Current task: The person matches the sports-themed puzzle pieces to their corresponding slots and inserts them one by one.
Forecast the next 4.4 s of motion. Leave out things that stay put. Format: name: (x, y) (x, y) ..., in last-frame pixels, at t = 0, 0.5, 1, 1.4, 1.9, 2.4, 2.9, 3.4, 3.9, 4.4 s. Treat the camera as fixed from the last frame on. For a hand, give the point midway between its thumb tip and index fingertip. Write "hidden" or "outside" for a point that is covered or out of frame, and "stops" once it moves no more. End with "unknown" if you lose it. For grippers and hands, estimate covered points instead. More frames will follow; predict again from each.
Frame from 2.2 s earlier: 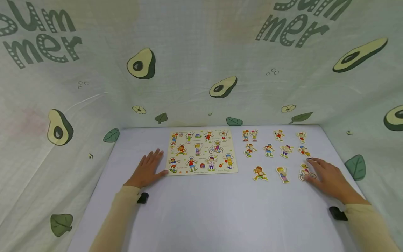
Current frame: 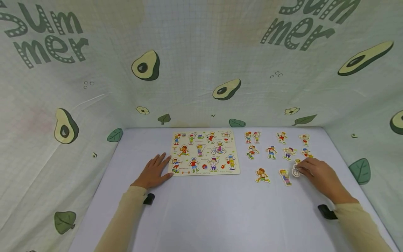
cyclist puzzle piece: (299, 169) (284, 164) (266, 159) (252, 156) (238, 152) (228, 150) (220, 149) stops
right hand: (302, 172) (286, 165) (267, 161) (253, 158) (239, 155) (228, 152) (220, 151) (217, 150) stops

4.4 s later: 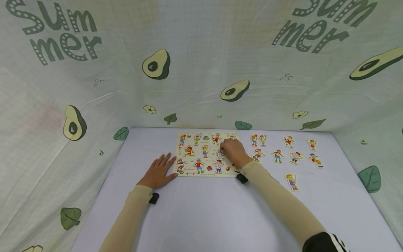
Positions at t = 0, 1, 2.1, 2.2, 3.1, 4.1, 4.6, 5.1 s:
right hand: (223, 152) (223, 152) (223, 153) (223, 154) (231, 156) (285, 172) (294, 182) (295, 184)

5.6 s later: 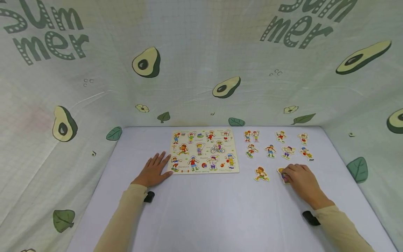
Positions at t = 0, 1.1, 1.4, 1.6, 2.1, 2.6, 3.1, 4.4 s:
blond child in purple puzzle piece: (285, 175) (243, 152) (234, 150) (228, 149) (217, 147) (207, 146) (201, 149) (199, 148)
right hand: (288, 177) (246, 154) (236, 152) (231, 151) (218, 149) (207, 147) (201, 149) (199, 149)

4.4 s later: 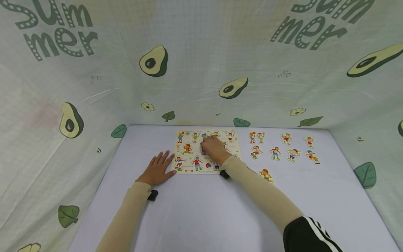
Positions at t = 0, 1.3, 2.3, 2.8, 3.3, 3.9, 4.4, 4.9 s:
running child puzzle piece: (266, 176) (266, 176) (266, 176) (267, 177) (267, 176) (261, 168) (248, 162) (235, 158)
right hand: (204, 149) (248, 159) (270, 175) (269, 177) (268, 178) (262, 169) (249, 164) (234, 158)

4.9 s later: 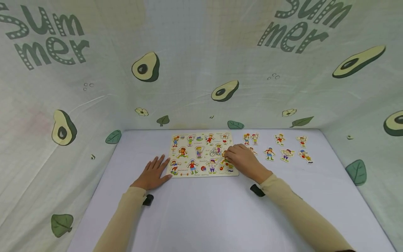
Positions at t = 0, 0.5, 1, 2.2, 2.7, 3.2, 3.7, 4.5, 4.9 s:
running child puzzle piece: (227, 159) (213, 156) (203, 153) (183, 152) stops
right hand: (228, 160) (213, 155) (202, 153) (182, 154) (181, 154) (180, 153) (182, 154) (209, 151) (232, 151)

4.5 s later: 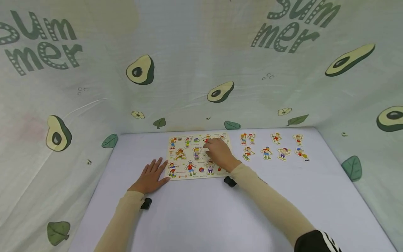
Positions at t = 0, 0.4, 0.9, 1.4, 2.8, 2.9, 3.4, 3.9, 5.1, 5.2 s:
skateboarder puzzle piece: (248, 153) (248, 153) (248, 153) (248, 153) (246, 154) (244, 154) (230, 155) (214, 158) (181, 169) (179, 169)
right hand: (206, 152) (229, 151) (247, 153) (252, 153) (249, 151) (247, 151) (232, 152) (216, 156) (179, 166) (178, 167)

